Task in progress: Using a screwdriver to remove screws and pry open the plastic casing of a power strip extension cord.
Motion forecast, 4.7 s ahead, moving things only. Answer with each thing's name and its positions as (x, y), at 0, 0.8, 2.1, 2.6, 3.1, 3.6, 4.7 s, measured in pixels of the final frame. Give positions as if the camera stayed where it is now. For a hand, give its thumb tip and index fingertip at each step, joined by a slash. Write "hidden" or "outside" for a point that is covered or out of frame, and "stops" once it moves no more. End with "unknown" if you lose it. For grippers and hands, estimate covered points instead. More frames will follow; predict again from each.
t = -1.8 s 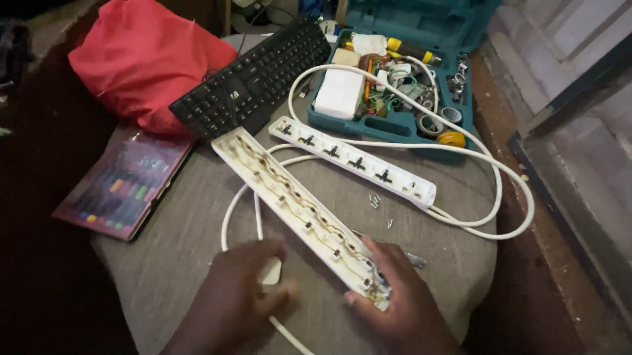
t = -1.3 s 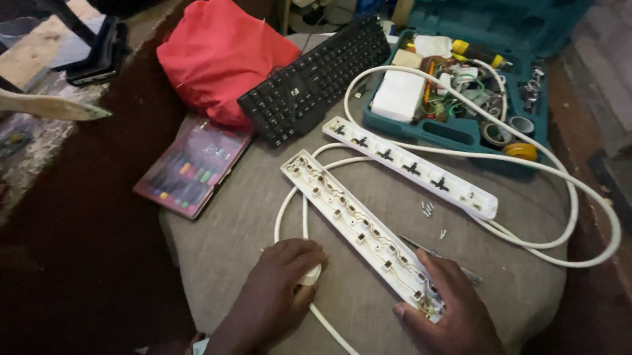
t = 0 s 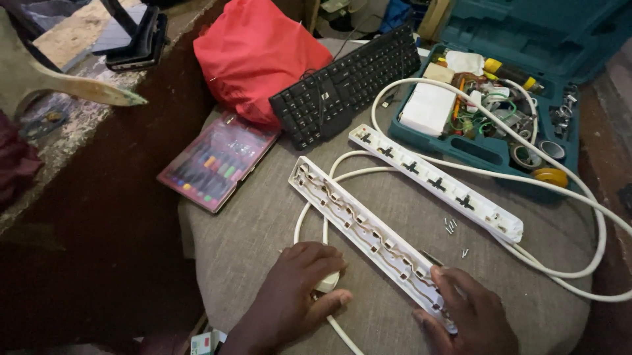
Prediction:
white power strip base with exposed wiring: (373, 242) (377, 241) (427, 219) (416, 211) (414, 212) (411, 211) (419, 205)
white plug: (328, 280) (327, 277) (262, 220) (347, 271) (347, 270) (347, 270) (375, 275)
long white power cord: (299, 222) (299, 222) (299, 222) (299, 222) (316, 184) (295, 208) (314, 217)
left hand: (353, 296)/(346, 269) (347, 290)/(346, 266) (272, 218)/(267, 202) (322, 274)/(341, 249) (315, 200)/(316, 209) (238, 161)/(239, 151) (336, 277)/(372, 292)
right hand: (421, 313)/(437, 273) (470, 297)/(419, 317) (494, 312)/(447, 311) (477, 309)/(447, 288) (472, 312)/(449, 276) (467, 307)/(449, 280) (471, 309)/(455, 276)

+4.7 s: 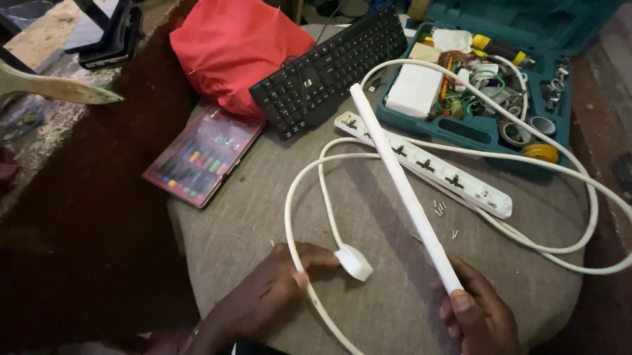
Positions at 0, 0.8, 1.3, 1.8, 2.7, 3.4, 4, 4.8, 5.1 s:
white power strip base with exposed wiring: (405, 190) (396, 193) (382, 218) (373, 259) (407, 266) (389, 263) (361, 264) (398, 262) (435, 286)
white plug: (354, 262) (351, 262) (323, 252) (237, 194) stops
long white power cord: (289, 207) (312, 205) (312, 205) (312, 205) (293, 228) (276, 218) (232, 236) stops
left hand: (306, 267)/(352, 280) (299, 231)/(303, 222) (320, 261)/(317, 259) (268, 230)/(274, 218) (322, 270)/(310, 275) (303, 255)/(297, 258) (344, 301)/(338, 272) (363, 294)/(389, 287) (377, 308)/(373, 318)
right hand: (458, 291)/(443, 260) (450, 295)/(438, 256) (442, 306)/(448, 257) (450, 327)/(454, 265) (480, 342)/(482, 281) (466, 333)/(465, 268) (412, 347)/(430, 298) (467, 270)/(412, 260) (493, 238)/(465, 244)

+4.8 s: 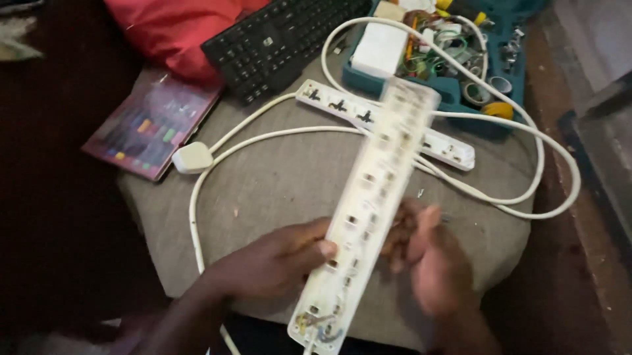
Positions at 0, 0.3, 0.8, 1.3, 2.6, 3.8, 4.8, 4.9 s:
white power strip base with exposed wiring: (367, 215) (403, 240) (440, 248) (375, 245) (369, 227) stops
long white power cord: (195, 197) (195, 197) (196, 175) (207, 42) (188, 61) stops
left hand: (334, 248)/(359, 241) (348, 261)/(345, 272) (203, 211)/(201, 205) (204, 64)/(190, 50) (275, 246)/(270, 198) (276, 242)/(270, 235) (310, 253)/(297, 211) (310, 253)/(303, 216)
right hand: (433, 216)/(381, 214) (456, 189)/(431, 197) (492, 221)/(459, 232) (435, 254)/(417, 257) (475, 224)/(477, 212) stops

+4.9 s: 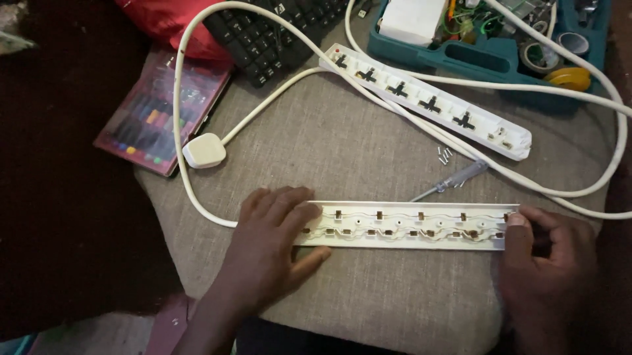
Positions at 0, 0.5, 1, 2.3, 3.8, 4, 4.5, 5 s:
white power strip base with exposed wiring: (400, 225) (399, 226) (397, 224) (376, 221) (379, 220) stops
left hand: (329, 255)/(321, 213) (329, 253)/(321, 229) (329, 253)/(322, 226) (313, 249)/(310, 225) stops
right hand: (521, 219)/(524, 208) (530, 220)/(532, 213) (569, 244)/(571, 237) (552, 237)/(554, 223) (483, 234)/(523, 212) (483, 235)/(524, 209) (483, 235)/(522, 208) (481, 234)/(518, 208)

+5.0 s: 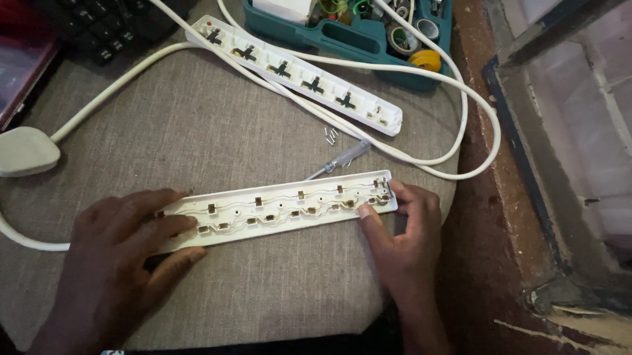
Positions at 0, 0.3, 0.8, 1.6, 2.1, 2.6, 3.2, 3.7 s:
white power strip base with exposed wiring: (272, 209) (268, 209) (259, 218) (260, 224) (260, 224) (260, 224) (260, 224) (241, 217)
white power strip socket cover: (295, 76) (295, 76) (295, 76) (316, 79) (288, 71) outside outside outside
long white power cord: (176, 18) (176, 18) (176, 18) outside outside outside outside outside
left hand: (200, 253)/(191, 227) (200, 251)/(188, 224) (183, 263)/(175, 233) outside outside outside outside (261, 268)/(248, 198)
right hand: (365, 211)/(392, 182) (397, 210)/(401, 187) (389, 217)/(394, 191) (402, 124)/(409, 114) (313, 121)/(326, 81) (343, 46)/(378, 0) (355, 36)/outside (375, 194)/(370, 181)

